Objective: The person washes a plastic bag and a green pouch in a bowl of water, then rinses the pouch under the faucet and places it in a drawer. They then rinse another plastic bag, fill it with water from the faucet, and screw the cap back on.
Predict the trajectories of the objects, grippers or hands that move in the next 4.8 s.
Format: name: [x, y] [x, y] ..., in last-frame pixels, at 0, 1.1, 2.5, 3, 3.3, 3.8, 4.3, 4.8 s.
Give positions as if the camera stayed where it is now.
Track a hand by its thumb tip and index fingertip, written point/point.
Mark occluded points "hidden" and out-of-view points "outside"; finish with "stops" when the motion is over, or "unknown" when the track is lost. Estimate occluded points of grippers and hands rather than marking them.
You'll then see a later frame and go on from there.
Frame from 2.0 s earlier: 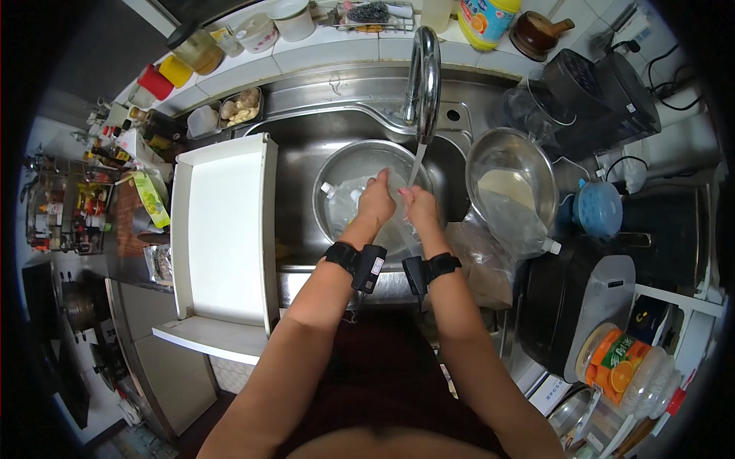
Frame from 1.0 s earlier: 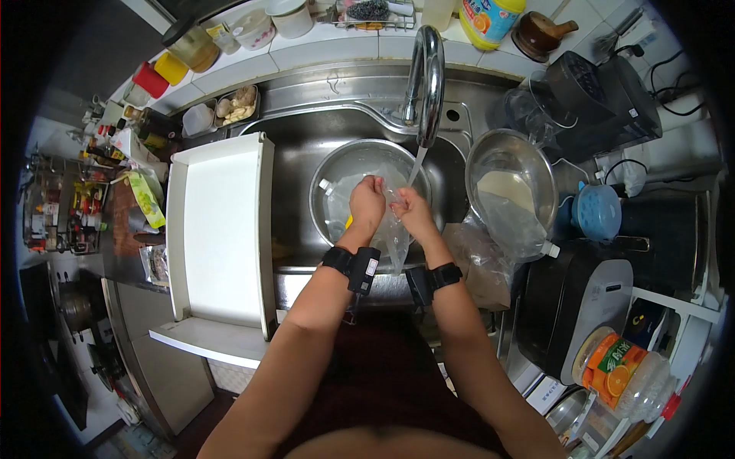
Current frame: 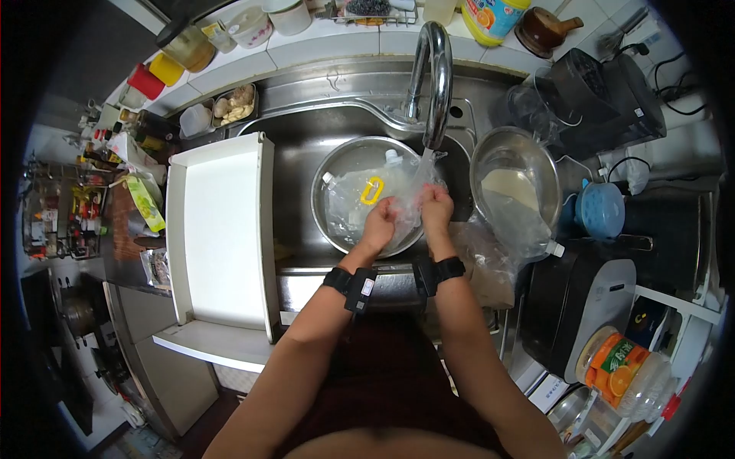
clear plastic bag with yellow handle: [402, 193] [399, 200] [391, 191] [396, 183] [392, 197] [384, 195] [399, 201] [388, 182]
left hand: [394, 213]/[399, 201] [395, 207]/[393, 207] [404, 212]/[407, 204] [400, 213]/[397, 211] [394, 229]/[393, 221] [387, 207]/[382, 198] [399, 210]/[389, 214] [385, 197]/[387, 188]
right hand: [427, 186]/[422, 191] [418, 197]/[415, 196] [411, 216]/[411, 209] [410, 216]/[412, 218] [410, 196]/[413, 195] [398, 190]/[393, 201] [418, 182]/[415, 193] [431, 183]/[416, 186]

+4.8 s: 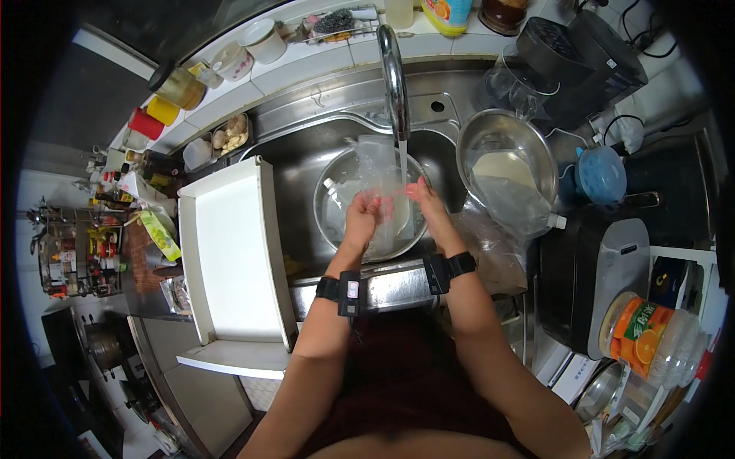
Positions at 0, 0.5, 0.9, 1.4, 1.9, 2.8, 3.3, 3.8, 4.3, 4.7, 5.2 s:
clear plastic bag with yellow handle: [380, 184] [377, 193] [382, 196] [386, 198] [387, 234] [380, 253] [383, 247] [397, 207] [399, 198] [404, 201] [411, 202]
left hand: [378, 198]/[380, 190] [362, 186]/[374, 187] [347, 191]/[356, 193] [354, 207]/[348, 197] [371, 244]/[352, 234] [356, 253]/[349, 249] [355, 249]/[338, 241] [368, 215]/[366, 210] [399, 215]/[396, 204] [397, 212]/[401, 206] [402, 212]/[402, 200]
right hand: [421, 177]/[408, 184] [424, 186]/[401, 200] [426, 188]/[420, 184] [426, 182]/[428, 176] [422, 214]/[422, 213] [413, 244]/[423, 236] [420, 236]/[421, 231] [440, 202]/[452, 189] [386, 203]/[396, 192] [395, 200]/[405, 199] [401, 202]/[403, 203]

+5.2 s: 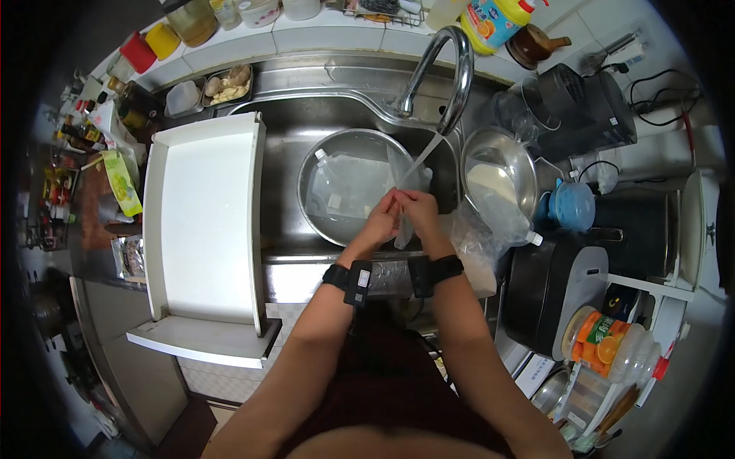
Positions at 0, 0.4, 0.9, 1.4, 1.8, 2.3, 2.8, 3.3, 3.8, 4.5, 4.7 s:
clear plastic bag with yellow handle: [408, 195] [404, 194] [394, 197] [393, 198] [395, 196] [395, 196] [385, 194] [379, 194] [418, 183] [433, 187] [444, 190]
left hand: [399, 203]/[398, 192] [396, 200]/[396, 193] [389, 197]/[392, 190] [387, 197]/[392, 194] [393, 185]/[395, 185] [390, 182]/[394, 180] [365, 183]/[370, 182] [339, 187]/[349, 197] [369, 205]/[370, 203] [372, 209]/[371, 201] [378, 218]/[379, 212]
right hand: [398, 192]/[398, 194] [402, 194]/[398, 196] [404, 197]/[401, 200] [404, 200]/[402, 202] [403, 201]/[402, 202] [409, 178]/[402, 185] [422, 188]/[434, 190] [419, 187]/[437, 187] [457, 178]/[466, 174] [471, 193]/[481, 188] [480, 201]/[489, 193]

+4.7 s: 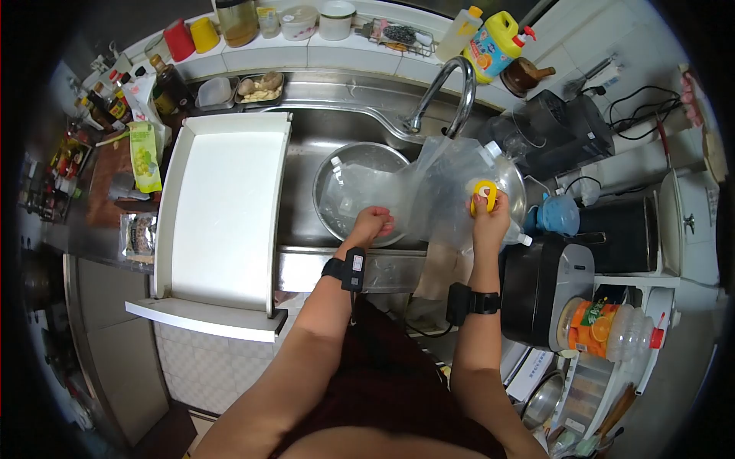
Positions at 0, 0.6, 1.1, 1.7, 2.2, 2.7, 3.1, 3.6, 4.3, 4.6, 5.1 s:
clear plastic bag with yellow handle: [447, 192] [481, 208] [496, 211] stops
translucent greenish spout pouch: [364, 192] [364, 192] [370, 192] [373, 185] [404, 184] [407, 198] [409, 172] [413, 190] [409, 175] [401, 177] [405, 183]
small white screw cap: [335, 162] [335, 162] [335, 162] [340, 155] [373, 154] [393, 141] [410, 130] [400, 145] [411, 126] [414, 127] [421, 144]
left hand: [388, 217]/[388, 212] [388, 213]/[389, 211] [360, 205]/[351, 204] [355, 198]/[360, 206] [383, 178]/[387, 172] [382, 176]/[398, 178] [394, 174]/[411, 173] [400, 176]/[386, 163] [368, 199]/[368, 200] [376, 196]/[374, 188] [367, 193]/[374, 202]
right hand: [479, 194]/[486, 189] [517, 207]/[524, 203] [497, 190]/[508, 184] [396, 200]/[401, 192] [423, 209]/[428, 202] [387, 192]/[392, 177] [405, 177]/[405, 170] [424, 194]/[415, 191] [433, 176]/[424, 174] [425, 178]/[419, 173] [419, 193]/[412, 187]

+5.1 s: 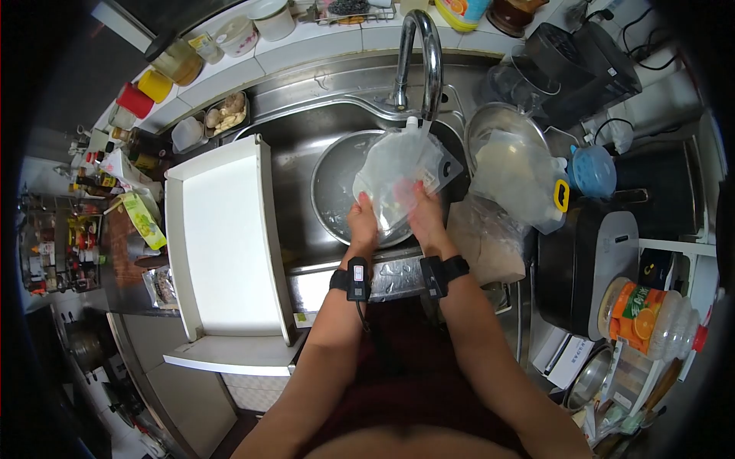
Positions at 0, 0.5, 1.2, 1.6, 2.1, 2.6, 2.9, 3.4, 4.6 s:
translucent greenish spout pouch: [402, 173] [401, 187] [399, 194] [406, 206] [404, 213] [406, 214] [407, 215] [410, 211] [412, 210]
small white screw cap: [412, 122] [377, 142] [367, 155] [403, 166] [409, 176] [411, 178] [413, 178] [427, 175] [426, 169]
left hand: [364, 193]/[374, 200] [359, 178]/[331, 169] [388, 167]/[383, 168] [402, 177]/[400, 171] [402, 187]/[403, 178] [404, 187]/[402, 181] [405, 189]/[404, 182] [406, 183]/[405, 180] [413, 182]/[406, 177]
right hand: [419, 182]/[410, 177] [417, 191]/[410, 191] [419, 193]/[416, 193] [409, 177]/[426, 159] [410, 180]/[413, 172] [416, 185]/[413, 176] [417, 183]/[414, 172] [425, 180]/[425, 167] [421, 177]/[424, 161]

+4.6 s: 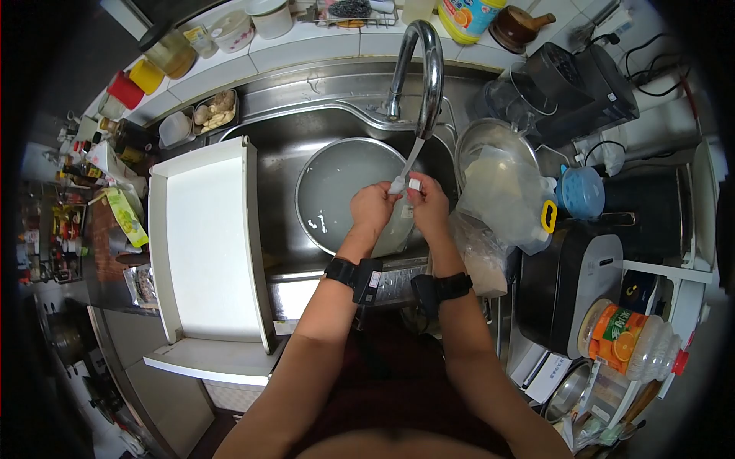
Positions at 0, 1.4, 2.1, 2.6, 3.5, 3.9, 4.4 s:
small white screw cap: [415, 184] [412, 180] [407, 184] [389, 198] [387, 175] [386, 176] [388, 192]
left hand: [400, 196]/[393, 190] [402, 197]/[395, 191] [401, 199]/[394, 193] [392, 207]/[384, 201] [389, 190]/[382, 186] [388, 191]/[383, 188] [384, 205]/[380, 200]
right hand: [409, 191]/[413, 175] [412, 186]/[413, 174] [407, 190]/[407, 175] [397, 194]/[409, 203] [387, 105]/[381, 98] [408, 118]/[407, 110] [380, 193]/[395, 187]

